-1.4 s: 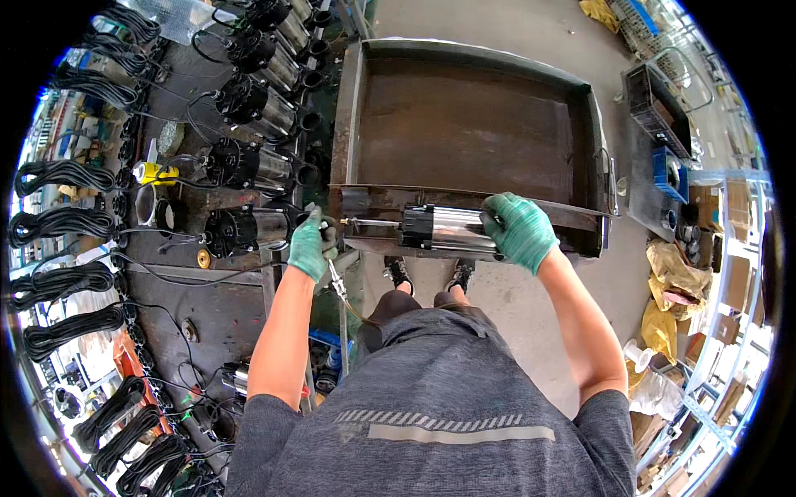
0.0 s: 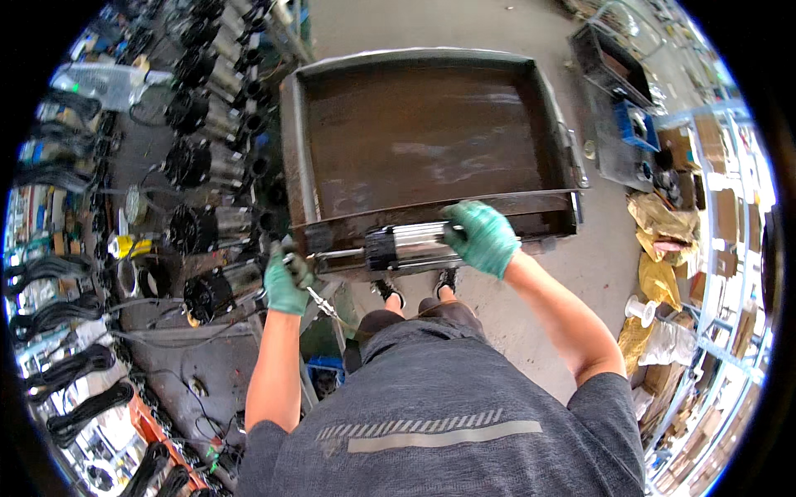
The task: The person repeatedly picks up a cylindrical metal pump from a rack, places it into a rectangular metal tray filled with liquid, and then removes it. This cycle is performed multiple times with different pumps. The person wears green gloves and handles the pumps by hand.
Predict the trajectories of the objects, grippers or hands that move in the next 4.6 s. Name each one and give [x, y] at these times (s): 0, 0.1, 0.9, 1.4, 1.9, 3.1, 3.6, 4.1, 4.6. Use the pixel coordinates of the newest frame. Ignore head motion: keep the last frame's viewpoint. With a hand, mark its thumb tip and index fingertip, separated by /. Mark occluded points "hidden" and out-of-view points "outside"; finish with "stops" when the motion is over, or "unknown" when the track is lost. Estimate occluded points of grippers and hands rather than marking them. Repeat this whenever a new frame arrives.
steel cylindrical pump with black ends and cable: [417, 246] [411, 244] [408, 238] [408, 238] [414, 243] [446, 155] [424, 155] stops
metal air nozzle with yellowish hose: [313, 296] [326, 280] [577, 217] [579, 224] stops
left hand: [276, 240]/[295, 244] [265, 233]/[289, 232] [341, 267]/[339, 258] [302, 286]/[286, 276] [306, 310]/[300, 289] [343, 190]/[338, 183] [336, 193]/[330, 194] [330, 192]/[324, 193] [323, 191]/[319, 193]
right hand: [450, 232]/[450, 217] [456, 242]/[451, 224] [572, 243]/[577, 243] [546, 243]/[551, 234] [463, 247]/[469, 228] [477, 140]/[488, 123] [453, 142]/[464, 131] [530, 158]/[537, 158] [534, 154]/[539, 158]

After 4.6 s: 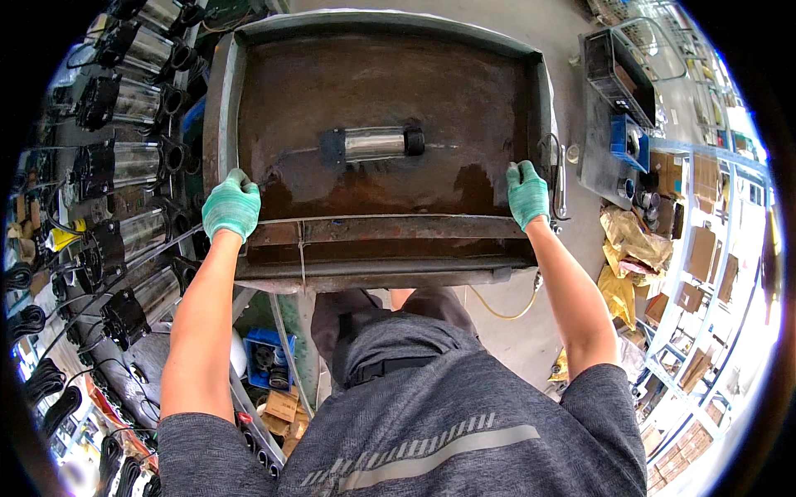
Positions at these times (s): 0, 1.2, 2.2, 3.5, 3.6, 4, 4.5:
steel cylindrical pump with black ends and cable: [373, 143] [373, 143] [373, 143] [373, 143] [373, 145] [392, 146] [384, 154]
left hand: [247, 185]/[243, 186] [245, 187]/[242, 187] [245, 186]/[242, 187] [261, 173]/[258, 161] [309, 161]/[306, 148] [400, 122]/[399, 129] [380, 140]/[370, 141]

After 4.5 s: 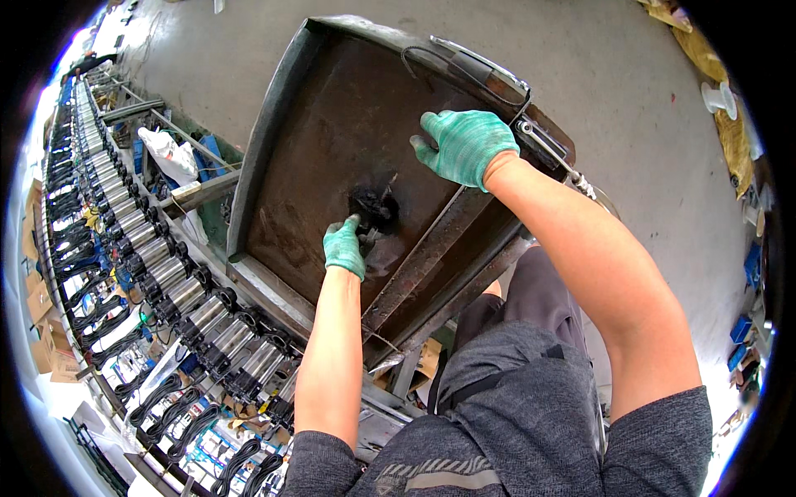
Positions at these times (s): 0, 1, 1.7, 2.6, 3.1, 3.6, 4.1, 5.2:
steel cylindrical pump with black ends and cable: [374, 209] [382, 229] [374, 232] [376, 343] [410, 289] [414, 295] [417, 279] [417, 279]
left hand: [354, 213]/[352, 220] [364, 248]/[356, 257] [348, 258]/[341, 269] [400, 352]/[386, 367] [423, 337]/[406, 332] [367, 350]/[368, 340] [363, 338]/[369, 330] [376, 352]/[362, 340]
right hand: [422, 139]/[439, 133] [421, 139]/[439, 133] [421, 139]/[438, 130] [456, 289]/[433, 288] [486, 263]/[458, 256] [399, 320]/[401, 300] [401, 300]/[406, 287] [398, 300]/[405, 288]

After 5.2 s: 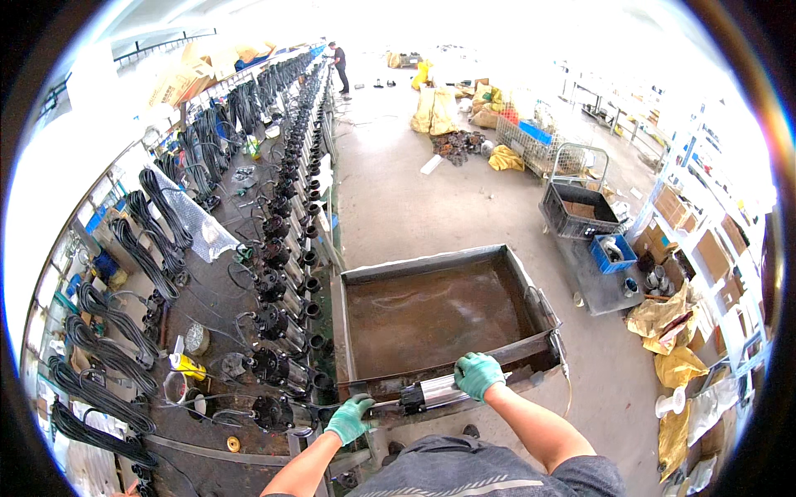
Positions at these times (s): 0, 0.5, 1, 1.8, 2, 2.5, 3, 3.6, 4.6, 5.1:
left hand: [374, 413]/[370, 398] [372, 414]/[371, 402] [372, 406]/[370, 396] [359, 397]/[365, 403] [367, 399]/[371, 402] [362, 403]/[366, 404] [332, 393]/[338, 399] [390, 400]/[390, 391] [424, 413]/[412, 381] [423, 413]/[412, 380]
right hand: [456, 370]/[461, 369] [456, 369]/[462, 369] [457, 369]/[463, 369] [455, 375]/[461, 373] [458, 371]/[464, 368] [460, 368]/[463, 366] [460, 367]/[463, 366] [458, 369]/[462, 367] [494, 387]/[494, 389] [491, 377]/[498, 388]

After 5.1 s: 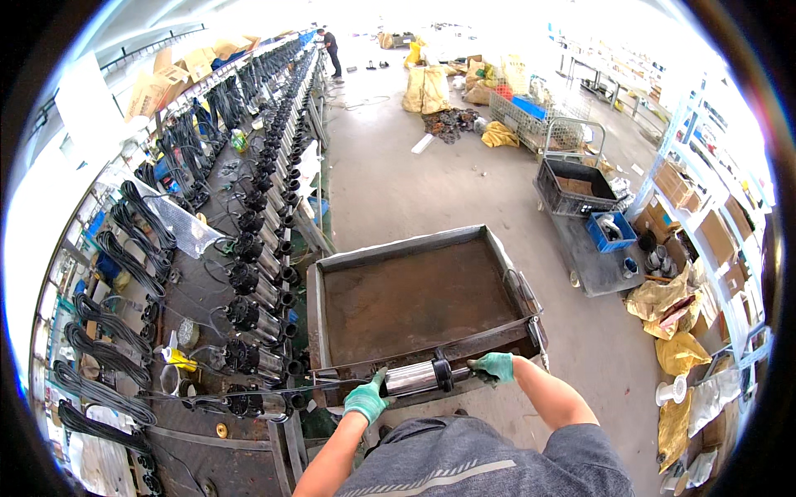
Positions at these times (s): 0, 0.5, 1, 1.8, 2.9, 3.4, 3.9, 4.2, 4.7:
steel cylindrical pump with black ends and cable: [412, 378] [411, 379] [412, 378] [407, 377] [480, 356] [468, 357] [404, 379] [446, 364] [464, 359]
left hand: [393, 402]/[383, 369] [393, 401]/[382, 368] [393, 401]/[382, 368] [392, 398]/[381, 366] [363, 353]/[368, 342] [365, 364]/[368, 354] [309, 378]/[313, 372] [311, 377]/[315, 366] [345, 385]/[350, 374]
right hand: [466, 366]/[473, 377] [472, 370]/[459, 360] [467, 363]/[470, 373] [465, 364]/[459, 358] [520, 355]/[521, 348] [491, 356]/[493, 349] [432, 365]/[441, 353] [483, 353]/[483, 347] [488, 354]/[484, 344]

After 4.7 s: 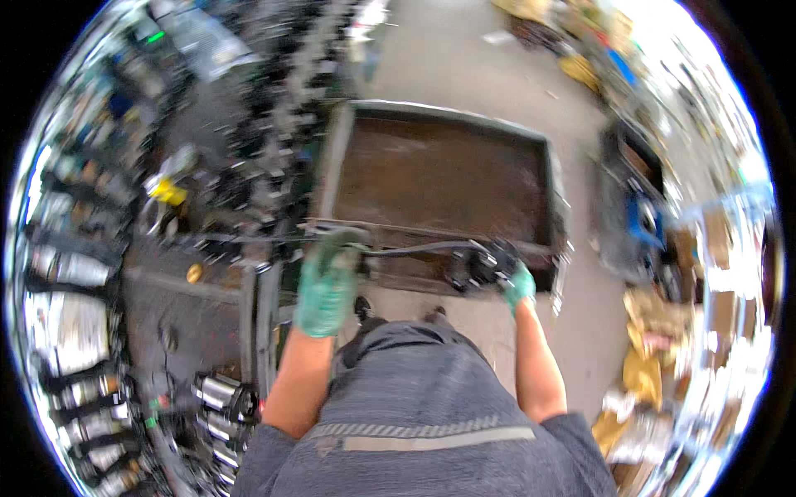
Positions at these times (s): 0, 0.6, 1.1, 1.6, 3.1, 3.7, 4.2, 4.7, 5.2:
steel cylindrical pump with black ends and cable: [485, 265] [397, 276] [197, 346] [214, 355] stops
steel cylindrical pump with black ends and cable: [234, 244] [234, 244] [234, 244] [234, 244] [415, 261] [406, 257] stops
left hand: [356, 248]/[366, 236] [235, 290]/[256, 287] [98, 355]/[95, 341] [169, 347]/[166, 338] [340, 237]/[353, 249] [379, 263]/[357, 244] [375, 265]/[348, 244] stops
right hand: [502, 268]/[502, 256] [479, 253]/[461, 236] [267, 324]/[261, 327] [262, 331]/[256, 329] [463, 264]/[466, 250] [517, 290]/[528, 288] [548, 284]/[548, 285] [483, 277]/[478, 270] [471, 264]/[473, 267]

